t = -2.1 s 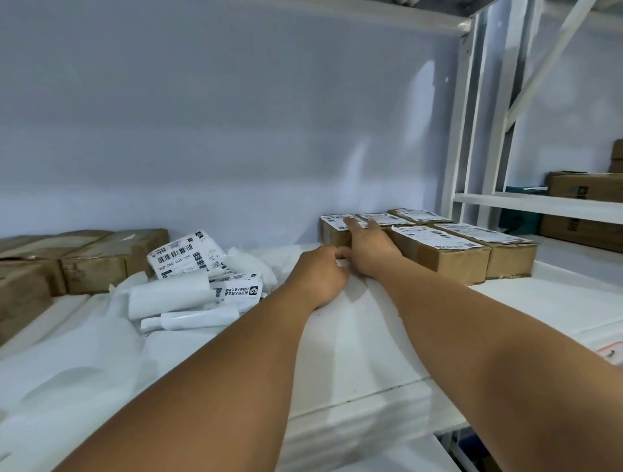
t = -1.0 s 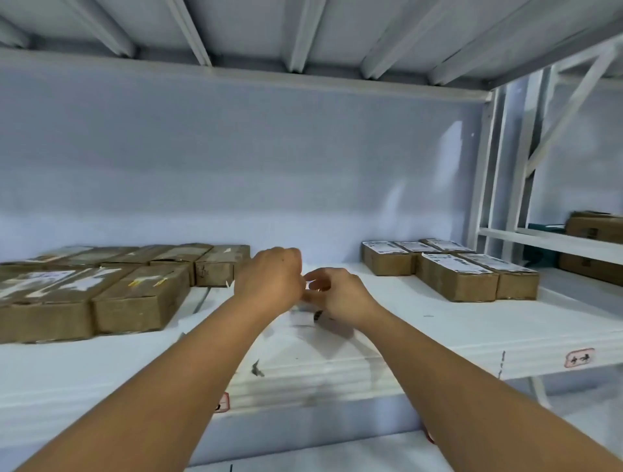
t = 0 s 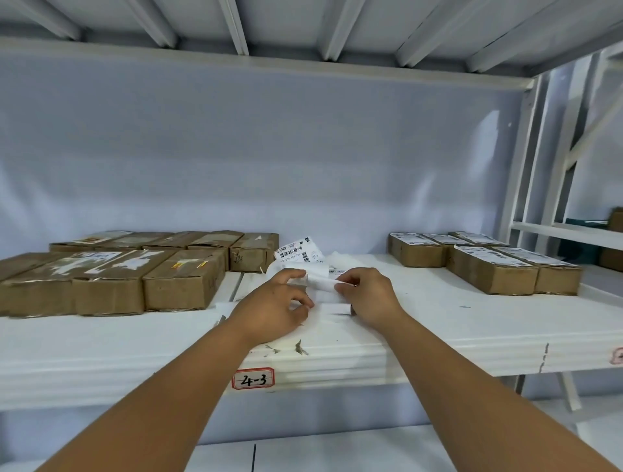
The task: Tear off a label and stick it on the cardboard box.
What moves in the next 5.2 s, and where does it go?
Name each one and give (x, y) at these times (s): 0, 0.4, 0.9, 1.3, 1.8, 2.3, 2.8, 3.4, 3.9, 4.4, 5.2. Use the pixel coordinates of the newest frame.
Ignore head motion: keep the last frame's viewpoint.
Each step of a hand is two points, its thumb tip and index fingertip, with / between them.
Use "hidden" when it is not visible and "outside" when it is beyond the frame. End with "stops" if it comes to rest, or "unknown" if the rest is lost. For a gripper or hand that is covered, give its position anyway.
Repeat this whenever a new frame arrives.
white shipping label: (326, 285) (336, 268) (370, 249) (362, 231) (305, 265) (309, 284) (308, 289) (311, 288) (318, 290) (318, 295) (314, 296)
curled strip of white labels: (310, 277) (309, 250) (357, 221) (364, 197) (286, 246) (281, 272) (280, 272) (281, 264) (292, 277) (299, 276) (295, 283)
left hand: (307, 308)/(317, 308) (306, 306)/(316, 306) (306, 308)/(307, 310) (314, 302)/(311, 295) (291, 279)/(291, 288) (283, 280)/(284, 266) (262, 279)/(272, 274) (252, 283)/(267, 266) (286, 292)/(292, 268) (294, 275)/(310, 262) (290, 270)/(296, 269)
right hand: (338, 283)/(336, 285) (354, 266)/(349, 271) (392, 246)/(384, 248) (378, 233)/(376, 228) (318, 269)/(317, 262) (324, 275)/(315, 265) (327, 280)/(311, 266) (320, 282)/(314, 254) (327, 285)/(325, 262) (333, 299)/(318, 267) (329, 297)/(312, 276)

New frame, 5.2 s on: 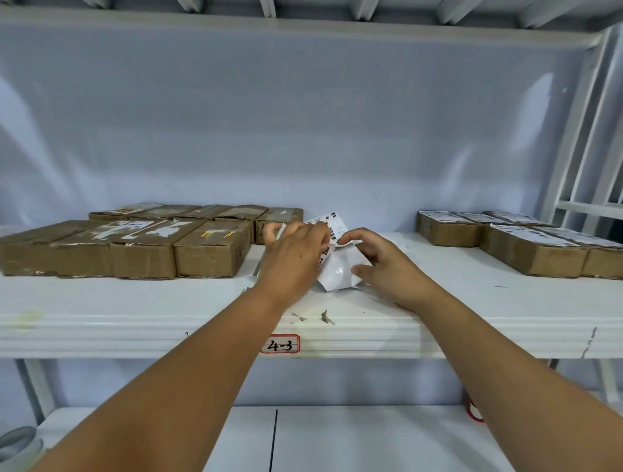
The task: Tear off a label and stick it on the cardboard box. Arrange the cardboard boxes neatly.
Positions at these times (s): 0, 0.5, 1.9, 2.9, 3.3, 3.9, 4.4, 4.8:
white shipping label: (341, 269) (339, 267) (366, 241) (319, 209) (299, 220) (321, 220) (345, 235) (379, 213)
curled strip of white labels: (321, 255) (307, 257) hidden (299, 266) stops
left hand: (316, 242)/(322, 240) (295, 236)/(308, 233) (328, 262)/(340, 226) (290, 177)/(297, 181) (261, 191)/(236, 187) (279, 225)/(281, 225) (311, 258)/(279, 221) (327, 256)/(334, 244)
right hand: (356, 270)/(339, 247) (353, 265)/(334, 245) (368, 230)/(377, 211) (337, 230)/(326, 223) (327, 257)/(338, 241) (335, 241)/(334, 239) (394, 185)/(392, 174) (417, 179)/(416, 174)

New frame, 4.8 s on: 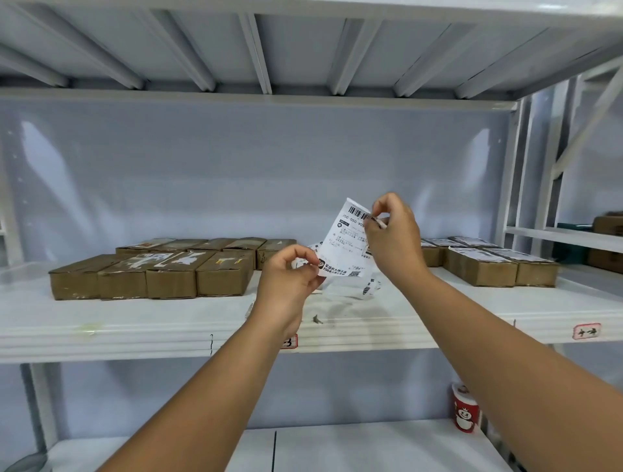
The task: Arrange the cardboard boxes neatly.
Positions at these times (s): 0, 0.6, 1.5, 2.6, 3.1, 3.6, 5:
white shipping label: (349, 240) (346, 266) (332, 257) (324, 234) (330, 232) (333, 233) (472, 249)
small cardboard box with pen scribble: (274, 250) (274, 250) (274, 250) (274, 250) (286, 249) (289, 244) (453, 280)
left hand: (315, 271)/(319, 262) (340, 275)/(345, 243) (333, 280)/(323, 228) (287, 248)/(280, 247) (301, 253)/(285, 247) (294, 243)/(284, 229) (475, 296)/(447, 280)
right hand: (374, 217)/(371, 214) (358, 224)/(359, 217) (342, 258)/(337, 243) (333, 245)/(325, 225) (336, 239)/(331, 226) (340, 241)/(335, 226) (478, 262)/(473, 242)

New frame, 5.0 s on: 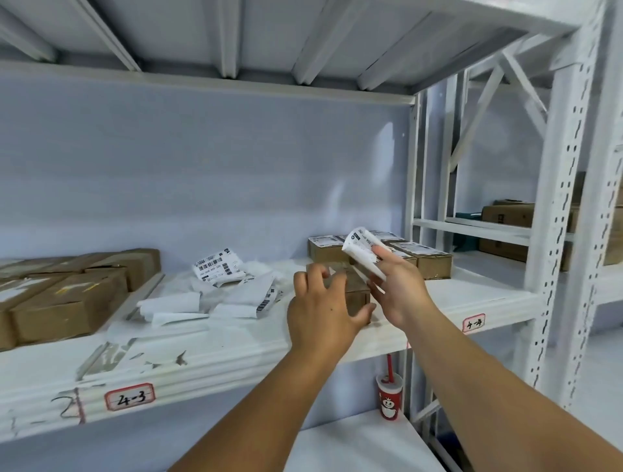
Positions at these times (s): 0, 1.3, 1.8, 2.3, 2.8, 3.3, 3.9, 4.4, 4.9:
white shipping label: (366, 251) (338, 259) (335, 269) (334, 273) (334, 272) (333, 278) (337, 278) (337, 281) (343, 281)
small cardboard box with pen scribble: (343, 290) (339, 298) stops
left hand: (369, 304)/(341, 288) (332, 270)/(335, 247) (326, 276)/(328, 258) (331, 281)/(328, 260) (331, 279)/(328, 256) (333, 282)/(335, 272) (330, 283)/(344, 275) (334, 279)/(342, 269) (341, 280)/(350, 272)
right hand: (372, 265)/(368, 243) (351, 259)/(342, 241) (345, 267)/(334, 253) (347, 267)/(336, 252) (342, 272)/(334, 253) (345, 272)/(336, 267) (353, 276)/(338, 268) (354, 278)/(336, 269) (350, 277)/(352, 257)

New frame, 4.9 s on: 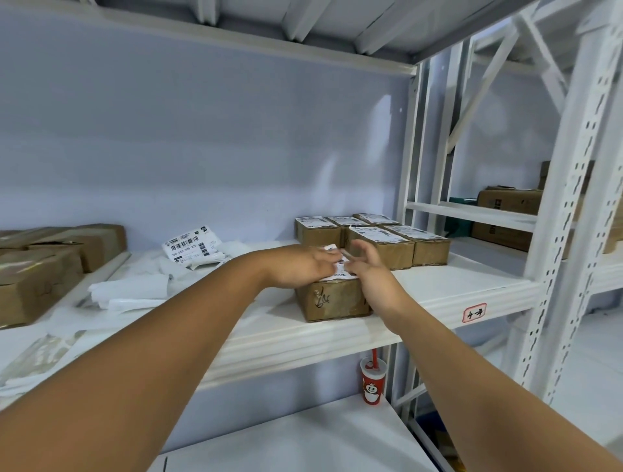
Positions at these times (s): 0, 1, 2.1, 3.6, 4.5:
white shipping label: (337, 266) (330, 266) (331, 237) (341, 236) (341, 236)
small cardboard box with pen scribble: (332, 289) (332, 292) (336, 252) (342, 250) (342, 250)
left hand: (335, 264)/(344, 255) (340, 281)/(335, 254) (339, 261)/(330, 237) (302, 261)/(308, 246) (31, 286)/outside
right hand: (344, 261)/(346, 239) (355, 262)/(329, 252) (356, 251)/(359, 236) (326, 250)/(314, 246) (102, 287)/(94, 269)

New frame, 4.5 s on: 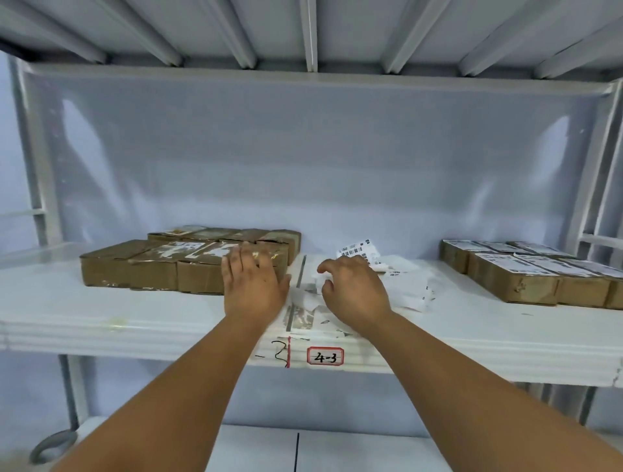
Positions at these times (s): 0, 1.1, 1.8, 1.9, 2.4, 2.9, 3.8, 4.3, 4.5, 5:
curled strip of white labels: (344, 284) (344, 284) (344, 284) (344, 284) hidden hidden (358, 246) (388, 254) (380, 248) (385, 249)
cardboard box with yellow tape marks: (261, 265) (397, 240) (495, 304) (482, 300) (474, 290) stops
left hand: (285, 270)/(259, 243) (420, 281)/(390, 228) (486, 322)/(478, 313) (476, 316)/(469, 315) (380, 259)/(372, 249) (347, 274)/(357, 262) (361, 259)/(346, 224) (367, 276)/(370, 251) (360, 251)/(354, 248) (359, 246)/(358, 250)
right hand: (330, 278)/(320, 263) (425, 240)/(416, 235) (515, 287)/(511, 288) (507, 285)/(508, 281) (428, 265)/(420, 255) (390, 281)/(385, 279) (380, 249)/(369, 254) (388, 240)/(383, 261) (389, 232)/(371, 244) (372, 244)/(366, 250)

